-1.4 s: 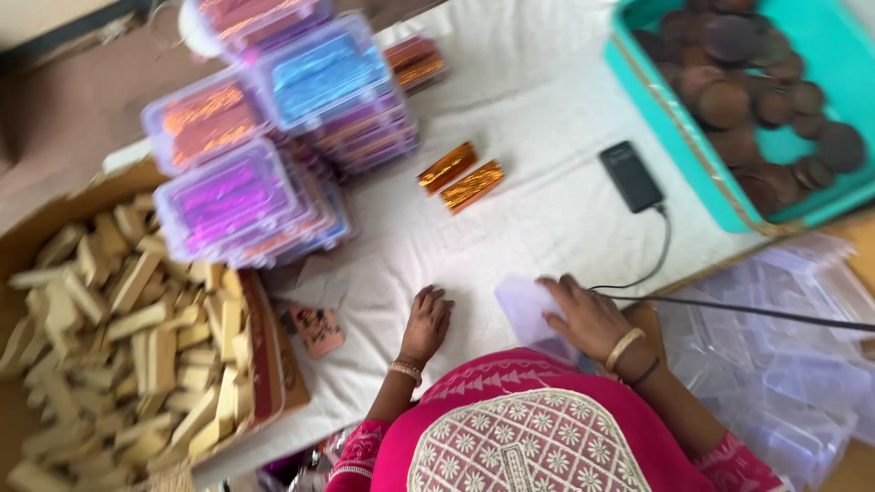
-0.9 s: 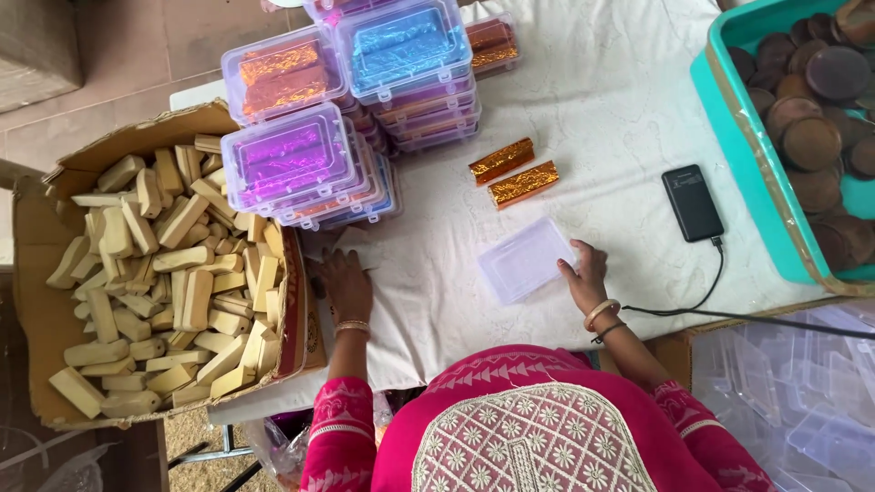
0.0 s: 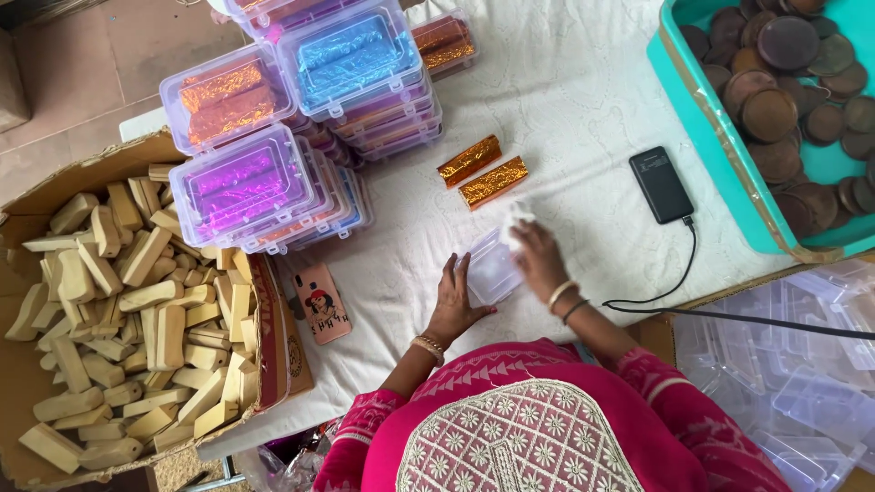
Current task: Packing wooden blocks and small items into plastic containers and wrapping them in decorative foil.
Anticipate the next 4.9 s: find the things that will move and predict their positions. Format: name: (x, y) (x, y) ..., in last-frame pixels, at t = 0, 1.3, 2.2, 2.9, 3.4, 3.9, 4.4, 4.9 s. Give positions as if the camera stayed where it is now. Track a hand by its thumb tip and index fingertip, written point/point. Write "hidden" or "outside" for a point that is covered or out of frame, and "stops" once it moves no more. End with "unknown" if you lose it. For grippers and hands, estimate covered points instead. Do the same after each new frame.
clear plastic box with hinged lid: (492, 267) (497, 253) (508, 274) (509, 272) (509, 267) (490, 261) (489, 252) (487, 261)
small white wiping cloth: (517, 224) (562, 244) (549, 291) (549, 291) (549, 291) (564, 299) (499, 294) (518, 295)
left hand: (498, 314)/(468, 253) (493, 306)/(453, 250) (469, 286)/(457, 255) (501, 300)/(500, 259) (511, 327)/(509, 271) (442, 270)/(448, 253) (454, 276)/(460, 272) (449, 273)/(453, 274)
right hand: (514, 252)/(510, 231) (556, 238)/(551, 241) (528, 264)/(538, 259) (530, 253)/(543, 257) (538, 263)/(535, 261) (547, 264)/(545, 273) (498, 294)/(486, 278) (508, 292)/(507, 275)

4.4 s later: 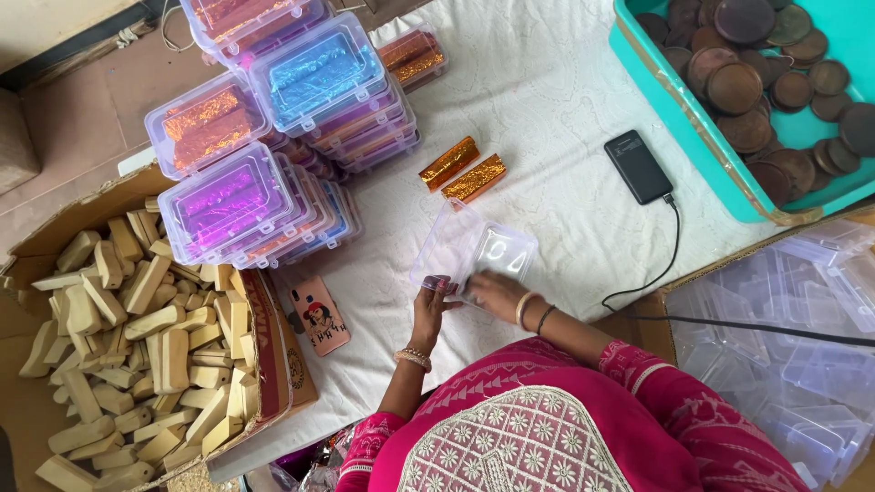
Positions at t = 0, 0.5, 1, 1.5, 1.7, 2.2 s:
clear plastic box with hinged lid: (474, 256) (473, 265) (507, 273) (510, 234) (515, 213) (515, 213)
small white wiping cloth: (472, 291) (491, 291) (460, 273) (536, 220) (537, 238) (464, 263)
left hand: (443, 282)/(449, 278) (438, 280)/(442, 280) (465, 285)/(467, 275) (473, 234)/(473, 230) (478, 225)/(466, 210) (485, 278)/(476, 260)
right hand: (487, 296)/(474, 281) (497, 293)/(494, 276) (469, 275)/(464, 259) (547, 244)/(542, 227) (541, 266)/(533, 251) (493, 281)/(491, 261)

